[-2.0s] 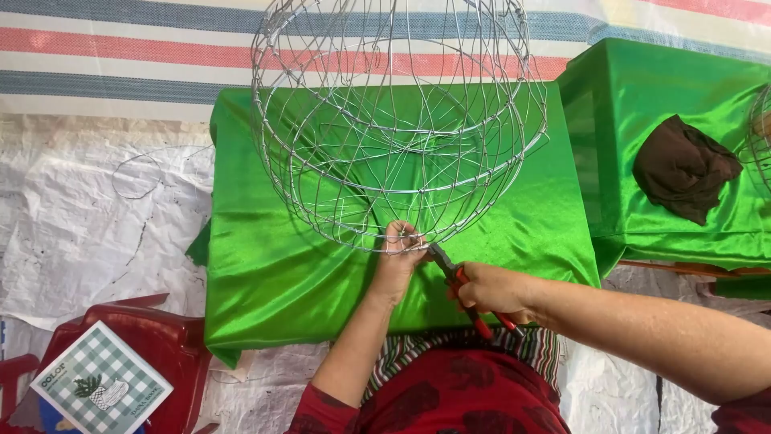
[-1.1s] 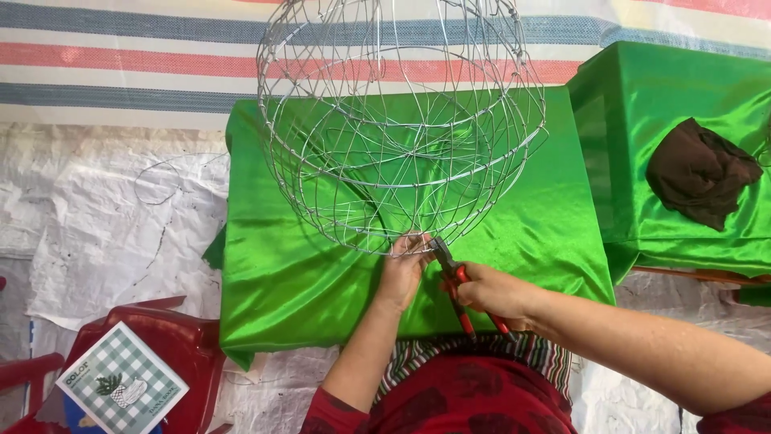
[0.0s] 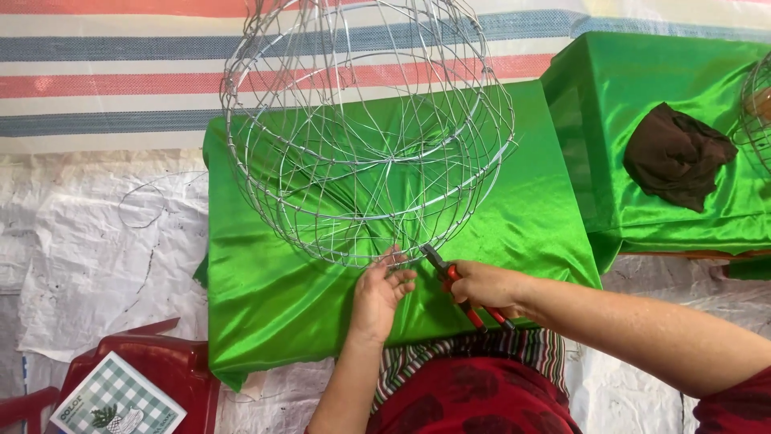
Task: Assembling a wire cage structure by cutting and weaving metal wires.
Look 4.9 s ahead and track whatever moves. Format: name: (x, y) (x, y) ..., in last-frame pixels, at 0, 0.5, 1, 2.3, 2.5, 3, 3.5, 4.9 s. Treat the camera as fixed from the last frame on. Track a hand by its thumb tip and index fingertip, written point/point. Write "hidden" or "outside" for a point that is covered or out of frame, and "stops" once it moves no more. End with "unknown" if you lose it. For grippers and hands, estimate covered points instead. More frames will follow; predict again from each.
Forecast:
red and black pliers: (455, 280) (484, 269) (513, 265) (481, 283) (479, 281) (479, 277) (484, 291) (507, 268)
left hand: (386, 261)/(398, 249) (421, 253)/(424, 242) (453, 240)/(460, 240) (451, 230)/(450, 230) (450, 231)/(449, 231) (453, 229)/(456, 229) (452, 229)/(449, 233) (448, 228)/(446, 235)
right hand: (457, 298)/(450, 292) (489, 284)/(468, 256) (518, 280)/(493, 259) (477, 298)/(465, 280) (474, 298)/(466, 282) (470, 292)/(465, 276) (481, 306)/(469, 281) (511, 280)/(490, 269)

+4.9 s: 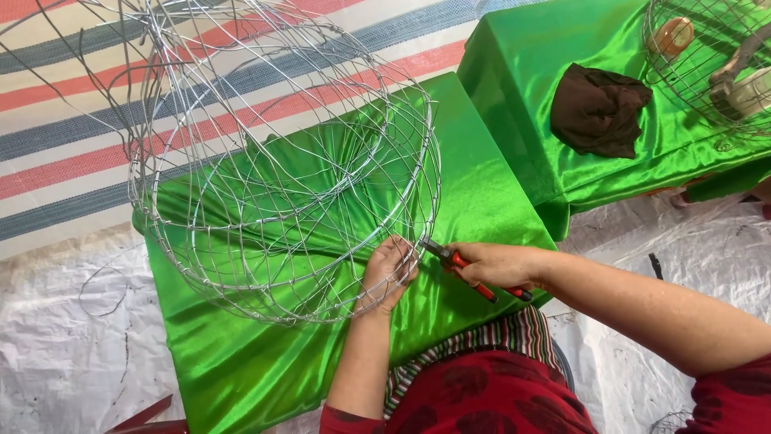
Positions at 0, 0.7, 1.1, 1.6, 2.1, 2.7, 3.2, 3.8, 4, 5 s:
red and black pliers: (466, 265) (468, 262) (468, 260) (469, 260) (465, 258) (445, 278) (449, 273) (444, 287) (447, 291) (450, 290)
left hand: (403, 240)/(402, 246) (406, 241)/(401, 246) (405, 241)/(401, 246) (407, 243)/(405, 247) (406, 239)/(404, 245) (403, 238)/(398, 244) (387, 246)/(392, 247) (397, 296)/(382, 273) (398, 299)/(382, 276) (360, 291)/(361, 273)
right hand: (471, 277)/(451, 270) (471, 269)/(458, 271) (469, 270)/(467, 274) (470, 271)/(465, 266) (463, 268)/(459, 264) (450, 298)/(432, 277) (441, 278)/(434, 274) (437, 291)/(429, 286) stops

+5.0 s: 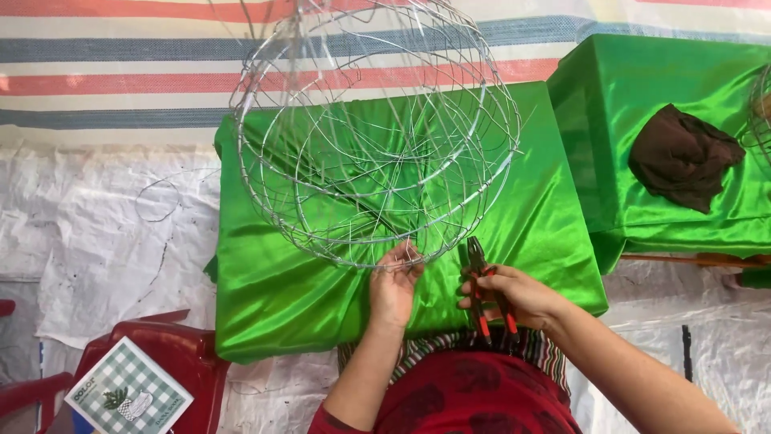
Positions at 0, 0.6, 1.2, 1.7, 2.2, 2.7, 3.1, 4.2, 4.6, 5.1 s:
round silver wire cage frame: (376, 130) (371, 116) (376, 131) (377, 138) (381, 143) (369, 145) (367, 149) (366, 123) (367, 145) (367, 145)
red and black pliers: (484, 283) (483, 257) (448, 301) (461, 281) (462, 278) (457, 276) (454, 282) (513, 251) (510, 249) (524, 261)
left hand: (398, 260)/(403, 244) (376, 253)/(388, 239) (398, 263)/(405, 252) (403, 268)/(408, 247) (400, 272)/(404, 247) (399, 278)/(406, 252) (395, 285)/(407, 255) (358, 273)/(375, 272) (362, 366)/(375, 365) (323, 306)/(305, 283)
right hand: (478, 281)/(466, 276) (486, 279)/(478, 244) (453, 315)/(436, 292) (468, 301)/(447, 278) (465, 290)/(461, 281) (455, 290)/(444, 275) (453, 296)/(447, 293) (521, 269)/(516, 230) (514, 232)/(518, 202) (527, 92)/(531, 50)

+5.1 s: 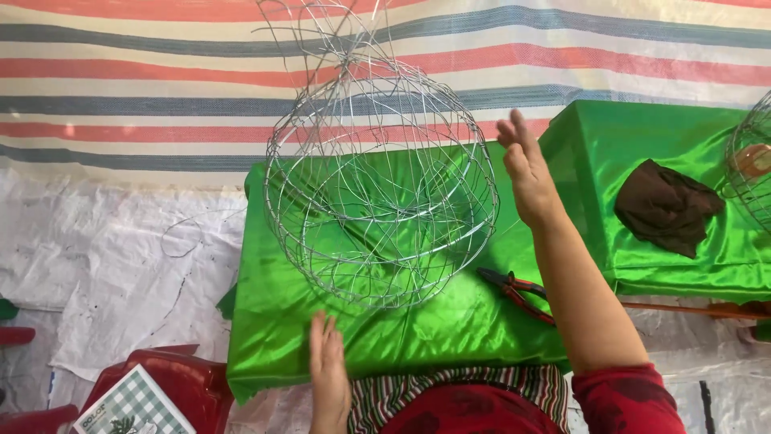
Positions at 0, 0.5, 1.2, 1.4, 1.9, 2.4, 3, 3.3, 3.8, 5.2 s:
round silver wire cage frame: (381, 181) (378, 196) (377, 209) (377, 208) (357, 197) (313, 187) (300, 184) (300, 186) (296, 196) (348, 199)
left hand: (333, 332)/(317, 311) (303, 294)/(307, 276) (261, 203)/(288, 191) (272, 201)/(279, 198) (431, 302)/(422, 269) (276, 262)/(281, 241) (265, 265)/(268, 250) (249, 274)/(249, 263) (249, 292)/(243, 282) (203, 230)/(237, 207)
right hand: (513, 146)/(516, 114) (487, 230)/(497, 171) (415, 371)/(434, 327) (415, 359)/(430, 312) (390, 360)/(387, 335) (441, 268)/(460, 229) (415, 248)/(424, 220) (406, 259)/(406, 246) (421, 245)/(418, 235) (391, 320)/(430, 234)

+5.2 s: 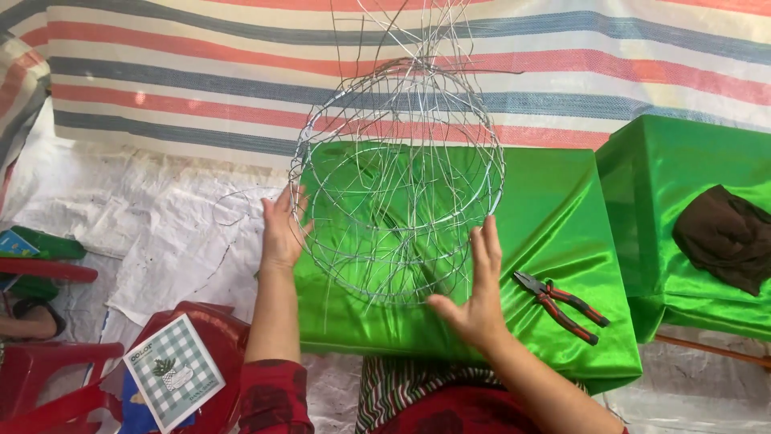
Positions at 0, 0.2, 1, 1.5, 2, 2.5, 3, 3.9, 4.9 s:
round silver wire cage frame: (398, 183) (407, 178) (466, 235) (472, 222) (477, 217) (451, 205) (458, 200) (471, 195) (457, 195)
left hand: (261, 197)/(291, 181) (321, 212)/(311, 183) (381, 370)/(400, 360) (343, 240)/(347, 219) (346, 241)/(346, 216) (343, 251)/(340, 230) (340, 250)/(338, 230) (381, 283)/(356, 251) (398, 291)/(352, 258)
right hand: (426, 302)/(475, 225) (426, 288)/(474, 216) (608, 125)/(567, 170) (603, 145)/(591, 134) (572, 280)/(580, 287) (552, 225)/(562, 244) (564, 216)/(567, 232) (583, 210)/(590, 231) (564, 223)/(570, 241)

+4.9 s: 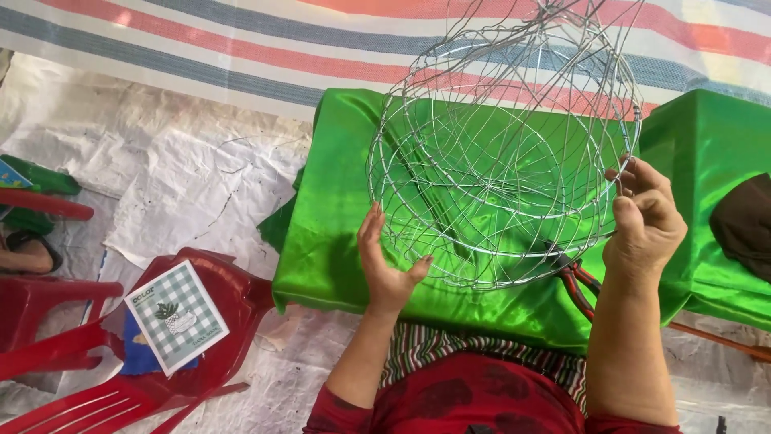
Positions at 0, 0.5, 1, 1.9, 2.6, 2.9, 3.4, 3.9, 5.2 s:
round silver wire cage frame: (505, 154) (504, 158) (502, 160) (497, 157) (496, 138) (498, 134) (495, 136) (494, 139) (496, 143)
left hand: (428, 255)/(381, 215) (455, 276)/(380, 215) (454, 259)/(387, 195) (469, 255)/(402, 187) (412, 237)/(398, 210) (461, 259)/(407, 213) (453, 248)/(398, 211) (434, 246)/(428, 239) (419, 263)/(416, 256)
right hand: (620, 196)/(623, 216) (614, 203)/(621, 223) (613, 206)/(616, 225) (593, 210)/(603, 229) (607, 172)/(610, 199) (604, 161)/(612, 188) (600, 173)/(608, 198) (600, 181)/(604, 204) (594, 195)/(598, 218)

